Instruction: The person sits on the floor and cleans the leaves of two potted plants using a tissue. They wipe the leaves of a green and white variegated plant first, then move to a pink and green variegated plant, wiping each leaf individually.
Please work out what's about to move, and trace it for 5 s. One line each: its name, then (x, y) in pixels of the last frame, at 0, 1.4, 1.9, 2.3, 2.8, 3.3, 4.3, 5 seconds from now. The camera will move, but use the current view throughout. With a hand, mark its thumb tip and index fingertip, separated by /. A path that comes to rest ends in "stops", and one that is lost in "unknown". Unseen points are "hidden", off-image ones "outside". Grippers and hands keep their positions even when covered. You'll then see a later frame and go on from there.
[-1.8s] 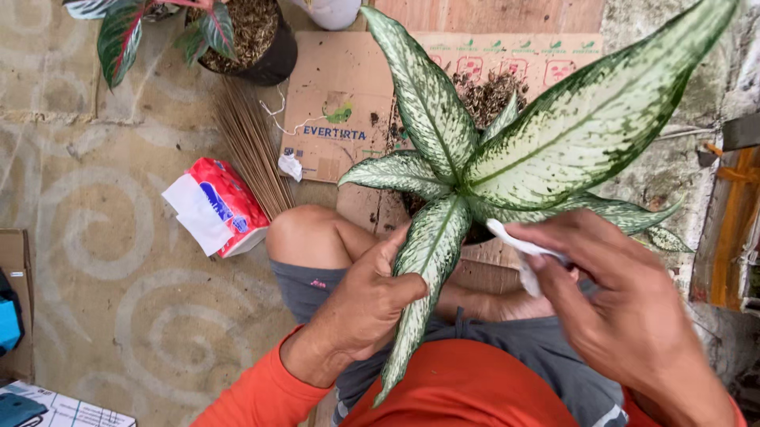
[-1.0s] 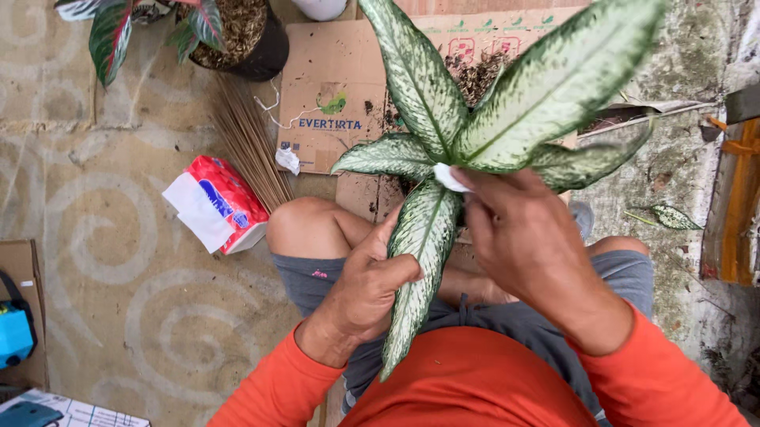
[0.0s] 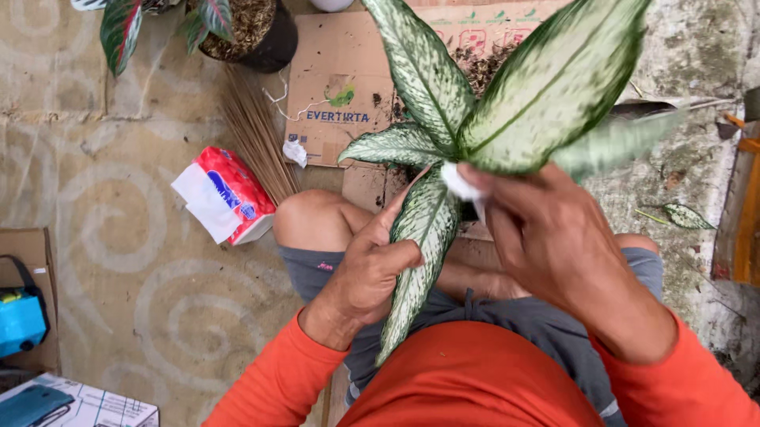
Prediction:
green and white variegated plant in black pot: (461, 154) (463, 137) (458, 147) (436, 155) (429, 161) (450, 151) (472, 137) (457, 147)
crumpled white tissue: (460, 183) (451, 157) (398, 265) (396, 232) (377, 315) (414, 220) (497, 95) hidden
left hand: (427, 253)/(439, 174) (421, 212)/(446, 154) (346, 144)/(443, 146) (285, 212)/(405, 183) (283, 199)/(408, 183) (277, 194)/(381, 163) outside outside
right hand: (487, 214)/(464, 182) (482, 183)/(459, 148) (432, 281)/(397, 249) (430, 258)/(395, 219) (422, 335)/(375, 302) (441, 234)/(400, 207) (533, 100)/(516, 84) unknown

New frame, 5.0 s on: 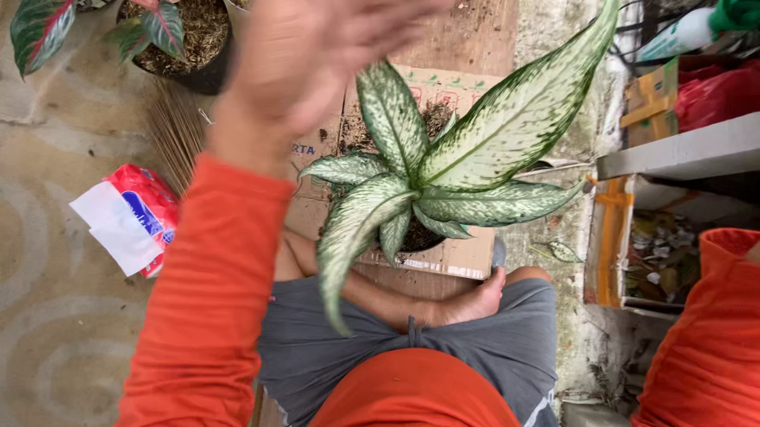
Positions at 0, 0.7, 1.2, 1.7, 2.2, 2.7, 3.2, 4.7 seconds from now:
green and white variegated plant in black pot: (416, 190) (418, 184) (420, 173) (278, 91) (228, 89) (230, 103) stops
crumpled white tissue: hidden hidden (510, 220) (517, 239) (493, 245) (406, 227) (338, 73) (318, 75)
left hand: outside (367, 200)/(376, 191) (382, 230)/(378, 200) (266, 154)/(270, 142) (240, 148)/(238, 149) (402, 212)/(413, 209) (350, 65)/(335, 64) (340, 61)/(316, 57)

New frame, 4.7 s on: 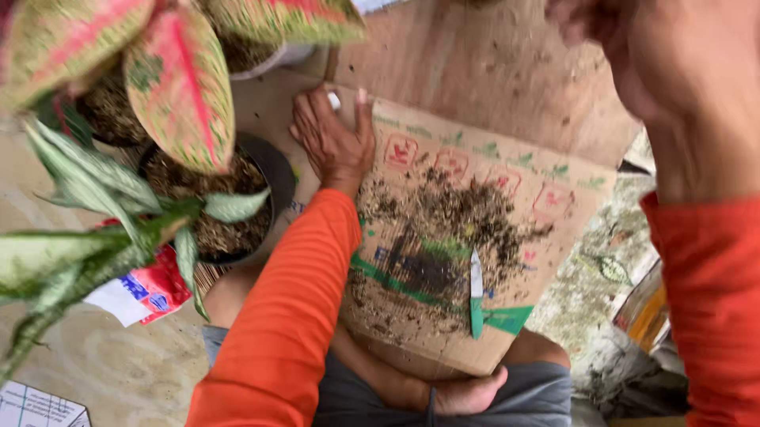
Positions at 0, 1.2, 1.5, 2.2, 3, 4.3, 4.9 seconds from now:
crumpled white tissue: (334, 102) (191, 305) (123, 313) (165, 269) stops
pink and green variegated plant in black pot: hidden (411, 263) (406, 259) (406, 259) (419, 255) (435, 279) (437, 295)
green-handled knife: (476, 294) (476, 294) (476, 294) (476, 294) (498, 340) outside outside
left hand: (365, 95)/(330, 84) (159, 311)/(184, 290) (134, 317)/(118, 304) (338, 279)/(345, 269) (374, 303)/(378, 270) (417, 289)/(423, 280) (419, 310)/(408, 281)
right hand: outside (470, 310)/(460, 302) (504, 319)/(511, 308) (474, 306)/(488, 307) (510, 368)/(512, 356) outside outside

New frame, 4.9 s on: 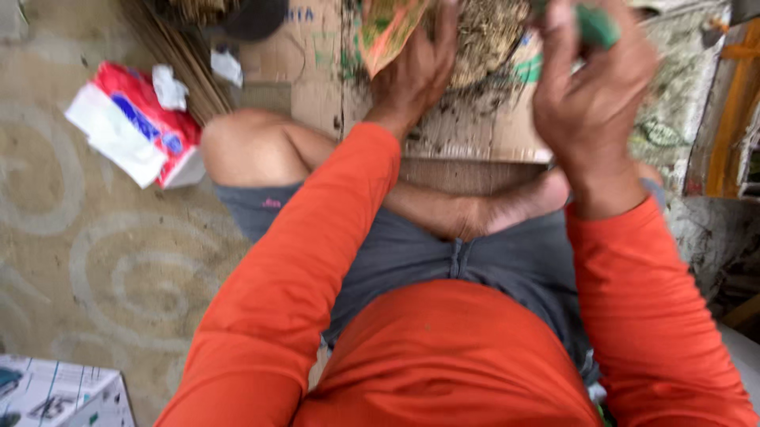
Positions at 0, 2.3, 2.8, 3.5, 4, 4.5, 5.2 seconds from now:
pink and green variegated plant in black pot: (463, 33) (464, 30) (463, 21) (467, 27) (466, 20) stops
green-handled knife: (576, 19) hidden outside (570, 31) (546, 43) (525, 53) (535, 39)
left hand: (445, 17)/outside (442, 18)/outside (474, 19)/outside (472, 14)/outside (473, 13)/outside outside (435, 5)/outside
right hand: (559, 11)/(549, 19) outside outside (574, 11)/(562, 15) outside/(555, 6) (535, 35)/(525, 39) (520, 30)/(514, 33)

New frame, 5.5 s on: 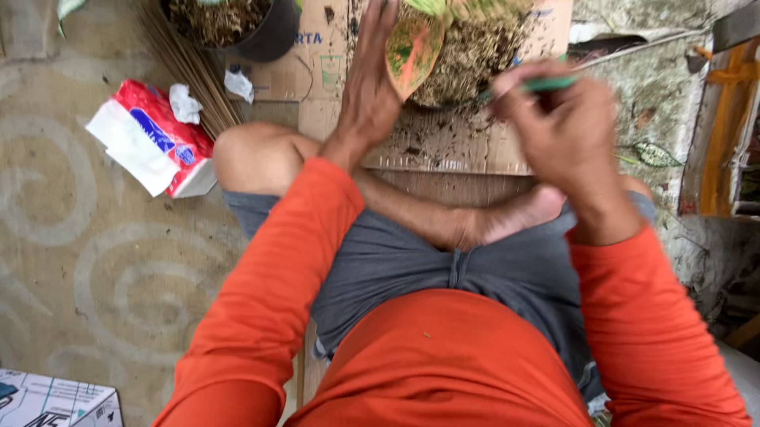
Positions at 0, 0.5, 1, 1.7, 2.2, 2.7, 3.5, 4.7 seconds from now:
pink and green variegated plant in black pot: (457, 50) (457, 53) (452, 40) (451, 48) (459, 43) (457, 43) (456, 55) (442, 60)
green-handled knife: (522, 87) (541, 41) outside (572, 60) (538, 67) (531, 62) (530, 120) (535, 83)
left hand: (410, 46)/outside (432, 86)/(423, 58) outside/(377, 21) (409, 63)/(373, 45) (460, 13)/outside (462, 4)/(437, 3) (412, 55)/(401, 29) (350, 38)/(344, 29)
right hand: (502, 76)/(501, 85) (545, 38)/(530, 49) outside/(559, 8) (563, 57)/(554, 61) (532, 46)/(521, 55) (521, 51)/(512, 53) (520, 109)/(516, 111) (518, 78)/(516, 69)

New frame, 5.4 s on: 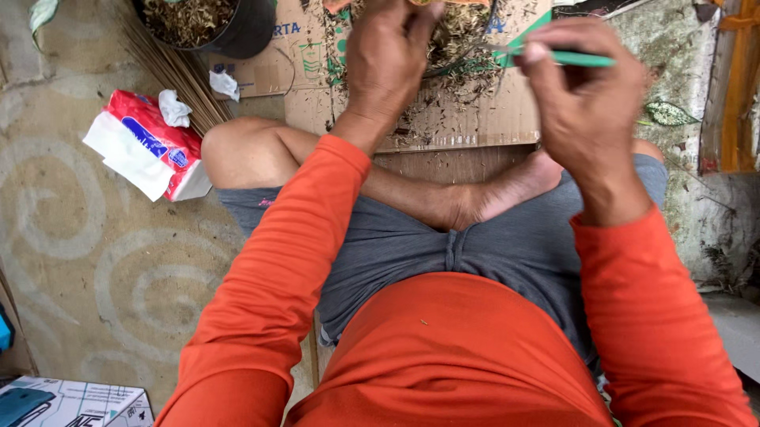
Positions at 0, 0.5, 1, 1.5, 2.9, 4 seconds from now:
pink and green variegated plant in black pot: (442, 26) (425, 27) (425, 27) (430, 12) (438, 13) (432, 2)
green-handled knife: (549, 56) (543, 41) (494, 43) (479, 70) outside outside
left hand: (434, 10)/(432, 10) (372, 23)/(377, 17) (321, 24)/(326, 24) (370, 31)/(381, 31) (423, 14)/outside (461, 29)/outside
right hand: (535, 47)/(530, 50) (526, 19)/(521, 17) (474, 38)/(470, 33) (457, 74)/(460, 64) outside outside

